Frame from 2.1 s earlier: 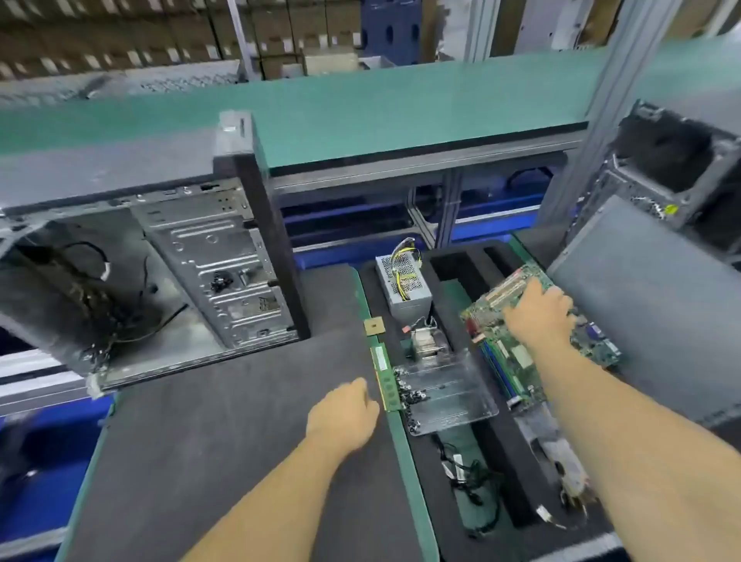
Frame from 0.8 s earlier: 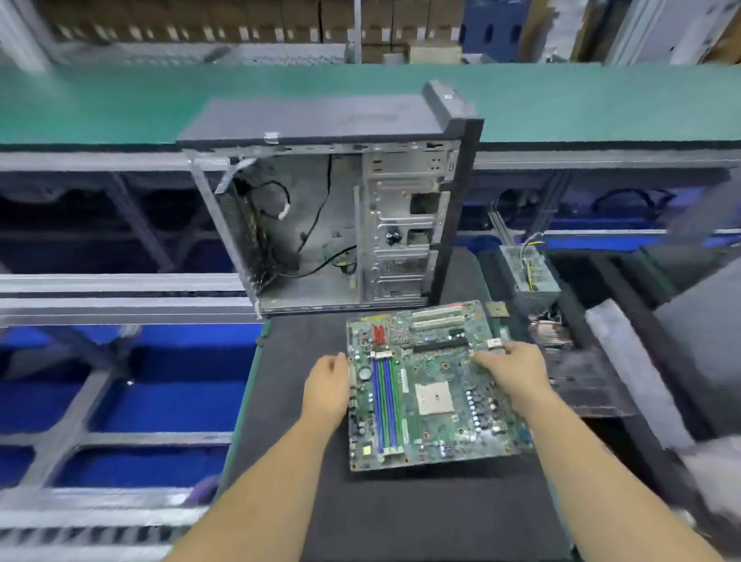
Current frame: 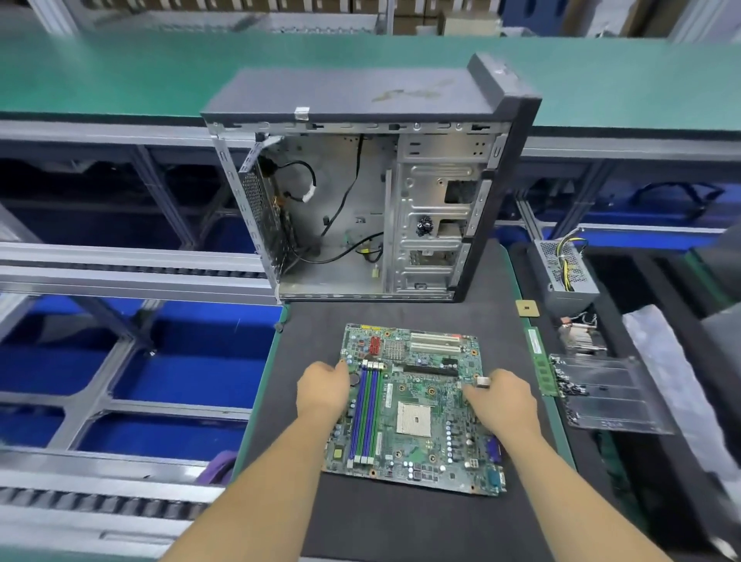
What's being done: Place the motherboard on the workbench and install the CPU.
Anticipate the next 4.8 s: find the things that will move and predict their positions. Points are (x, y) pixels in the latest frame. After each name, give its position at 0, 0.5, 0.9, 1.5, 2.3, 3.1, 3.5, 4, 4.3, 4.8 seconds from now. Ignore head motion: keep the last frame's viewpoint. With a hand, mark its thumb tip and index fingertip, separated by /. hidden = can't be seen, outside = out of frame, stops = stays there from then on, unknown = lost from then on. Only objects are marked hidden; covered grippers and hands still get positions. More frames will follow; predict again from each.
green motherboard: (415, 408) (425, 419) (422, 420) (432, 387) (425, 392) stops
square CPU chip: (527, 308) (527, 308) (527, 308) (527, 308) hidden (478, 305) (397, 371) (390, 383) stops
left hand: (337, 368)/(333, 384) (359, 362)/(342, 356) (348, 379)/(316, 386) (359, 372)/(344, 361) (358, 383)/(348, 362) (356, 383)/(350, 362) (399, 387)/(398, 352) (393, 398)/(390, 373) (388, 396)/(389, 372) (385, 397)/(388, 371)
right hand: (472, 389)/(489, 403) (455, 364)/(483, 364) (429, 387)/(438, 333) (451, 385)/(495, 360) (524, 322)/(506, 293) (472, 310)/(473, 304) (400, 383)/(401, 364) (417, 393)/(415, 375) (406, 401)/(415, 382) (417, 379)/(418, 379)

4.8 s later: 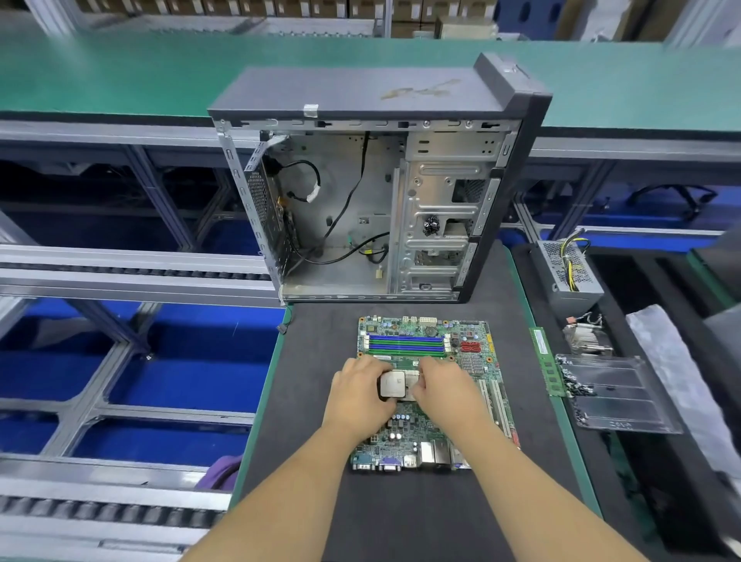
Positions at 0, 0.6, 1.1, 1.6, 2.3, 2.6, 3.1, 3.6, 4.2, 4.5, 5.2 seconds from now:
square CPU chip: (393, 384) (403, 384) (406, 375) (412, 368) (399, 383) (404, 384) stops
left hand: (392, 398)/(394, 372) (407, 393)/(397, 378) (408, 382)/(400, 370) (400, 385)/(401, 368) (406, 388)/(403, 360) (389, 390)/(386, 361) (354, 383)/(359, 374) (356, 388)/(359, 369) stops
right hand: (424, 380)/(424, 380) (421, 356)/(431, 390) (401, 376)/(410, 372) (402, 374)/(401, 382) (401, 379)/(397, 364) (407, 393)/(402, 377) (408, 395)/(401, 384) (406, 395)/(391, 366) stops

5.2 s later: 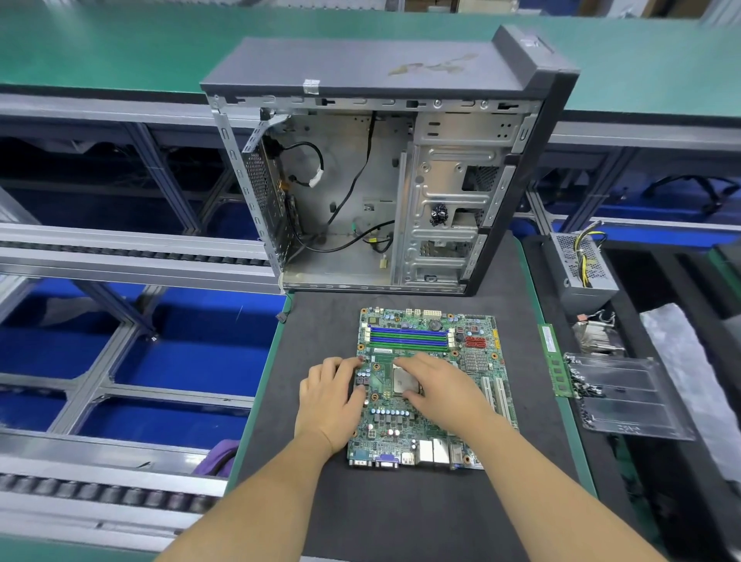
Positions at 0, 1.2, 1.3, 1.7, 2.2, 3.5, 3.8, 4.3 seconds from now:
left hand: (357, 383)/(359, 362) (383, 360)/(356, 346) (393, 357)/(355, 348) (409, 371)/(357, 348) (410, 371)/(357, 353) (411, 378)/(356, 351) stops
right hand: (405, 387)/(393, 355) (476, 364)/(497, 354) (460, 363)/(469, 344) (427, 364)/(425, 357) (423, 360)/(417, 359) (415, 382)/(421, 391) (413, 396)/(423, 397) (427, 399)/(429, 397)

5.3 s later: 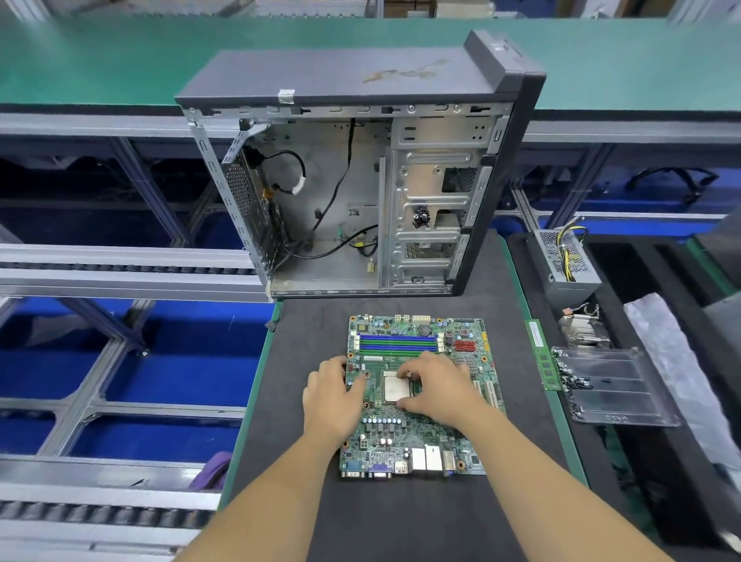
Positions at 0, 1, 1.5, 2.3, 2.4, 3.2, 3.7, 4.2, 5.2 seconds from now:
left hand: (359, 373)/(347, 360) (396, 370)/(338, 346) (401, 377)/(341, 348) (418, 383)/(399, 358) (422, 403)/(405, 375) (404, 398)/(400, 373) (404, 401)/(403, 375) (401, 391)/(403, 372) (404, 382)/(394, 378)
right hand: (395, 403)/(396, 374) (408, 406)/(401, 369) (411, 358)/(410, 346) (413, 353)/(413, 353) (413, 354)/(414, 356) (413, 363)/(413, 371) stops

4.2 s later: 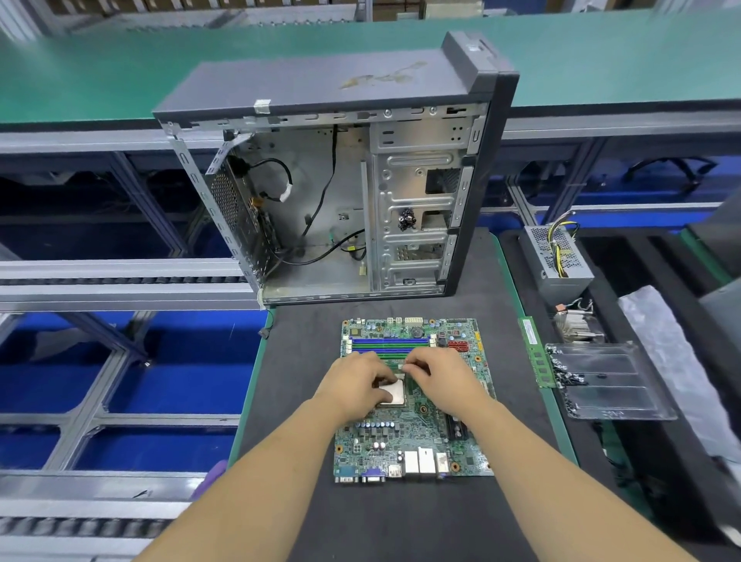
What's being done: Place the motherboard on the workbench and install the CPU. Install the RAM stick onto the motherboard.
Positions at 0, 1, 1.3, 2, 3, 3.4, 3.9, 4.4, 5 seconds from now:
green RAM stick: (536, 352) (536, 352) (536, 352) (536, 352) (536, 352) (536, 352) (536, 352) (562, 368) (567, 339)
left hand: (394, 394)/(396, 375) (397, 385)/(387, 381) (393, 389)/(389, 384) (396, 392)/(390, 389) (395, 376)/(383, 385) (358, 387)/(341, 364) (356, 376)/(340, 357) (353, 372)/(337, 355) (348, 365)/(335, 352)
right hand: (404, 365)/(404, 375) (406, 364)/(406, 372) (404, 366)/(404, 374) (399, 403)/(405, 395) (400, 396)/(411, 398) (441, 367)/(456, 345) (530, 335)/(531, 322) (526, 331)/(529, 323) (527, 310)/(529, 318)

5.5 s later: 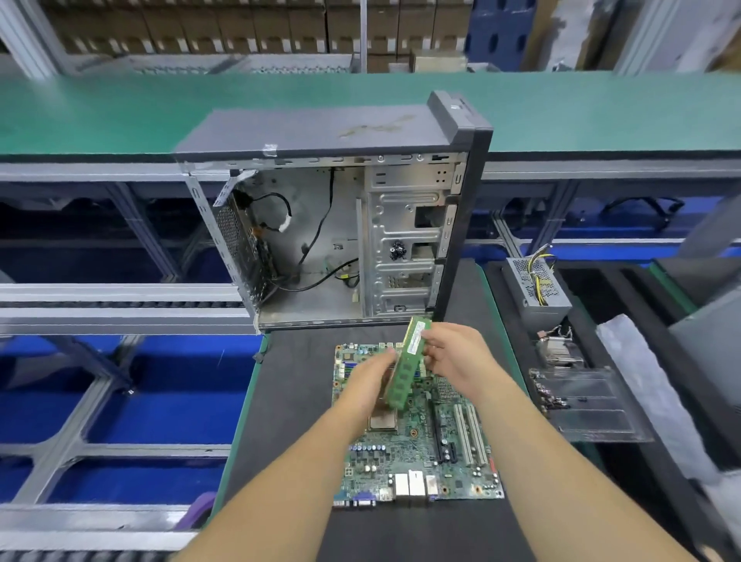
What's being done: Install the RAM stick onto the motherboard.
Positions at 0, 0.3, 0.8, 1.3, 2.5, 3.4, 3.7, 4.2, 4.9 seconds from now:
green RAM stick: (408, 363) (375, 366) (380, 358) (360, 329) (362, 343) (365, 345) (384, 342) (397, 343) (380, 344)
left hand: (393, 350)/(409, 368) (372, 368)/(383, 370) (371, 374)/(371, 361) (376, 337)/(377, 341) (337, 360)/(341, 368) (332, 348)/(338, 351) (380, 343)/(382, 335) (375, 358)/(386, 358) (362, 340)/(338, 342)
right hand: (418, 339)/(415, 336) (411, 350)/(409, 349) (419, 357)/(411, 350) (384, 323)/(386, 328) (406, 353)/(398, 349) (403, 355)/(396, 356) (423, 348)/(417, 342) (432, 363)/(433, 373) (404, 355)/(428, 369)

